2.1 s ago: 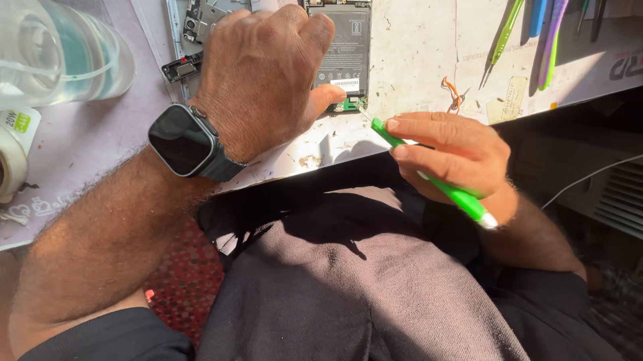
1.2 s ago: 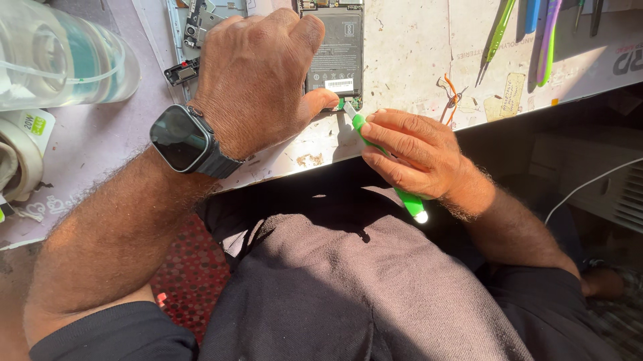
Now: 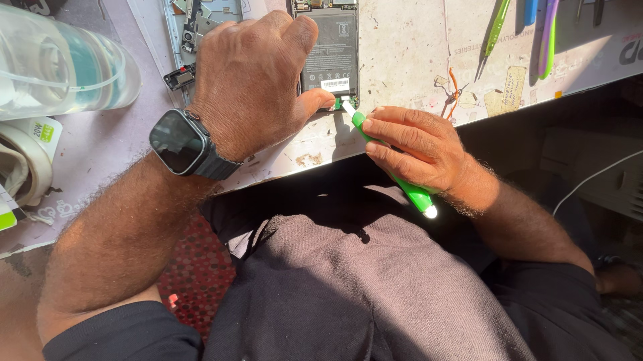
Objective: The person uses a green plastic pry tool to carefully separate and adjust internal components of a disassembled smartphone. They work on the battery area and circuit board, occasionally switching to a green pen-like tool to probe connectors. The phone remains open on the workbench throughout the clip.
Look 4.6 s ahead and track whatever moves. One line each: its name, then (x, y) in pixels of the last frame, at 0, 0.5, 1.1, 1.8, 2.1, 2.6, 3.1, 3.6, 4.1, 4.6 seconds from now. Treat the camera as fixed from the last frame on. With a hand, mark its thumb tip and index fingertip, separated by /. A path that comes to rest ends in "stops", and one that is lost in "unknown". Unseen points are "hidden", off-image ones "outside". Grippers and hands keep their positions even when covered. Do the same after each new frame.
green utility knife: (391, 161) (392, 157) (413, 159) (385, 172) (384, 171) (384, 170) (386, 167) (387, 168) (390, 172) (391, 167)
left hand: (331, 102)/(304, 44) (334, 101)/(305, 41) (340, 94)/(301, 51) (334, 77)/(301, 52) (316, 58)/(294, 57) (314, 65)/(296, 55) (319, 112)/(317, 98) (298, 103)/(316, 86) (296, 102)/(318, 83) (319, 105)/(316, 84)
right hand: (365, 149)/(370, 144) (366, 141)/(371, 139) (384, 136)/(391, 134) (358, 160)/(363, 156) (359, 157)/(364, 156) (361, 156)/(363, 156) (362, 155)/(364, 152) (363, 157)/(365, 153) (363, 159)/(369, 158) (366, 149)/(370, 147)

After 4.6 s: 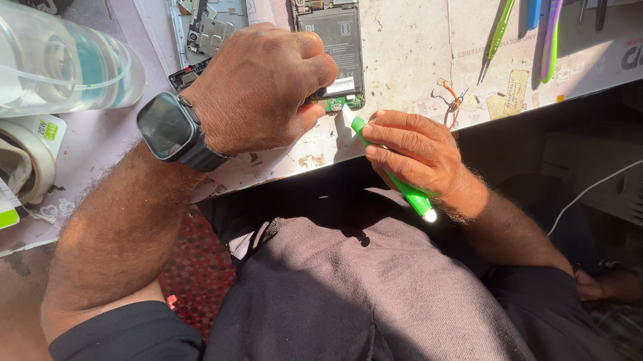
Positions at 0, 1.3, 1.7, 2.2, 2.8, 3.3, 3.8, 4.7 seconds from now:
green utility knife: (391, 166) (407, 155) (406, 154) (404, 155) (399, 156) stops
small green circuit board: (335, 103) (341, 102) (341, 101) (342, 102) (343, 101) (343, 101) (345, 103) (348, 104)
left hand: (320, 105)/(317, 85) (333, 109)/(340, 92) (334, 107)/(341, 89) (335, 107)/(340, 90) (335, 108)/(341, 88) (335, 109)/(338, 91) (340, 106)/(333, 99) (338, 107)/(330, 103)
right hand: (366, 149)/(371, 147) (380, 136)/(385, 135) (378, 137)/(381, 135) (378, 139)/(383, 139) (373, 146)/(383, 145) (372, 145)/(385, 147) (370, 143)/(392, 148) (371, 144)/(401, 155)

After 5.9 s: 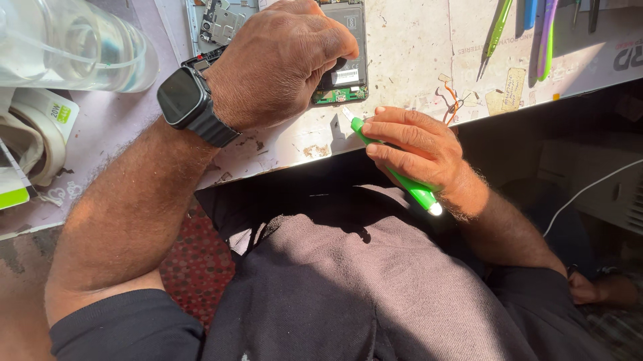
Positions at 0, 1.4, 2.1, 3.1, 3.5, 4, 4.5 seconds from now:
green utility knife: (393, 163) (394, 151) (408, 154) (397, 153) (397, 152) (410, 149) (406, 147)
left hand: (328, 55)/(340, 56) (337, 90)/(348, 42) (344, 87)/(346, 46) (331, 71)/(335, 56) (325, 97)/(326, 77) (343, 96)/(327, 75) (346, 101)/(327, 78)
right hand: (366, 149)/(372, 145) (371, 130)/(373, 129) (378, 129)/(386, 130) (367, 132)/(376, 135) (367, 133)/(376, 132) (381, 125)/(389, 125) (378, 127)/(384, 126)

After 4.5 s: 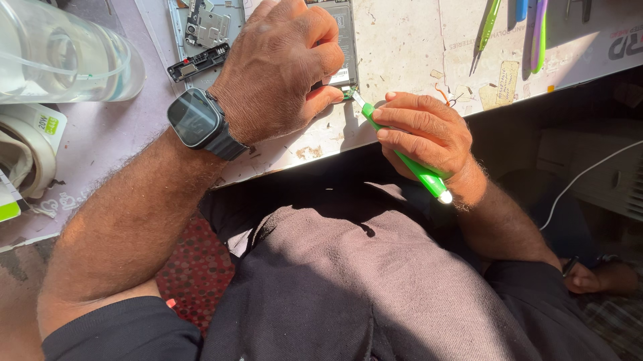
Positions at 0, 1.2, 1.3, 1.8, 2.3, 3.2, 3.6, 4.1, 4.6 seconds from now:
green utility knife: (403, 148) (391, 149) (395, 151) (402, 148) (417, 148) (391, 158) (391, 155) (422, 159) (439, 162)
opened smartphone: (325, 38) (329, 34) (327, 34) (327, 33) (326, 35) (327, 41) (330, 41) (322, 53) (322, 53)
small green circuit board: (344, 94) (347, 94) (346, 94) (346, 93) (339, 94) (332, 99) (342, 95) (302, 49) outside
left hand: (342, 102)/(322, 80) (339, 96)/(330, 83) (338, 96)/(329, 82) (339, 97)/(329, 82) (344, 86)/(331, 80) (320, 65)/(321, 69) (330, 93)/(324, 73) (320, 96)/(317, 107) (240, 36)/(233, 34)
right hand: (374, 128)/(381, 128) (366, 137)/(390, 146) (367, 138)/(393, 144) (373, 133)/(381, 133) (383, 125)/(393, 125) (361, 141)/(366, 141) (358, 143)/(365, 139) (382, 141)/(400, 142) (391, 145)/(409, 142)

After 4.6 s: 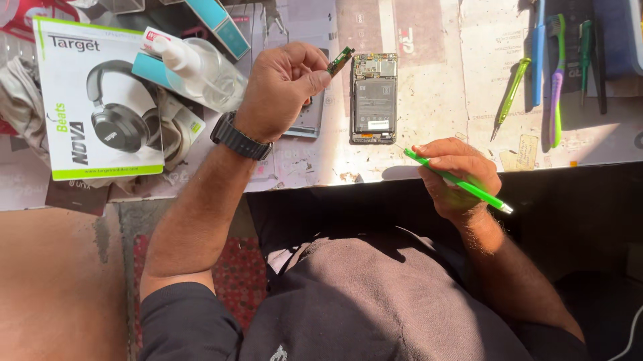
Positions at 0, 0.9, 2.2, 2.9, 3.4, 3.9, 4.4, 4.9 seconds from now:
green utility knife: (454, 179) (451, 159) hidden (444, 50) (524, 30) (536, 69) (541, 60) (514, 66)
opened smartphone: (374, 98) (374, 98) (362, 119) (385, 123) (396, 102) (406, 108) (405, 113) (402, 113)
small green circuit board: (340, 61) (287, 95) stops
left hand: (326, 77)/(322, 76) (337, 142)/(341, 124) (342, 161)/(339, 152) (374, 131)/(354, 77) (402, 99)/(406, 69) (403, 106)/(411, 75) (398, 114)/(406, 80) (397, 113)/(405, 83)
right hand: (418, 164)/(431, 160) (416, 152)/(430, 142) (363, 101)/(377, 94) (400, 89)/(403, 66) (509, 15)/(471, 40) (499, 67)/(498, 58) (502, 64)/(503, 57) (477, 76)/(479, 69)

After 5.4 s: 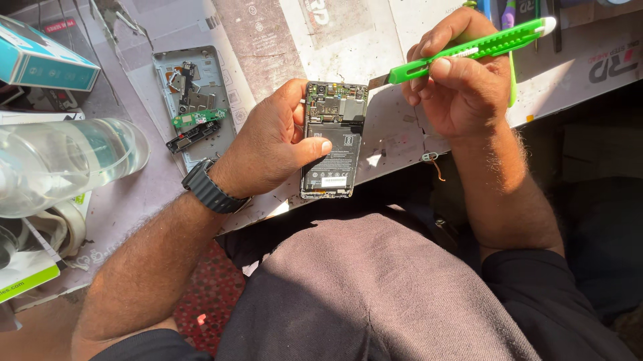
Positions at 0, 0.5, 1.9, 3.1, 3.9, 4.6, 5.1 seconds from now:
green utility knife: (462, 53) (456, 64) (421, 92) (448, 69) (474, 70) (475, 74) (477, 74)
left hand: (326, 145)/(331, 102) (326, 145)/(330, 104) (324, 149)/(329, 109) (325, 149)/(323, 113) (324, 151)/(332, 108) stops
right hand: (439, 66)/(439, 60) (426, 83)/(429, 69) (393, 114)/(391, 95) (422, 86)/(422, 66) (437, 90)/(440, 74) (433, 97)/(438, 81) (434, 98)/(440, 83)

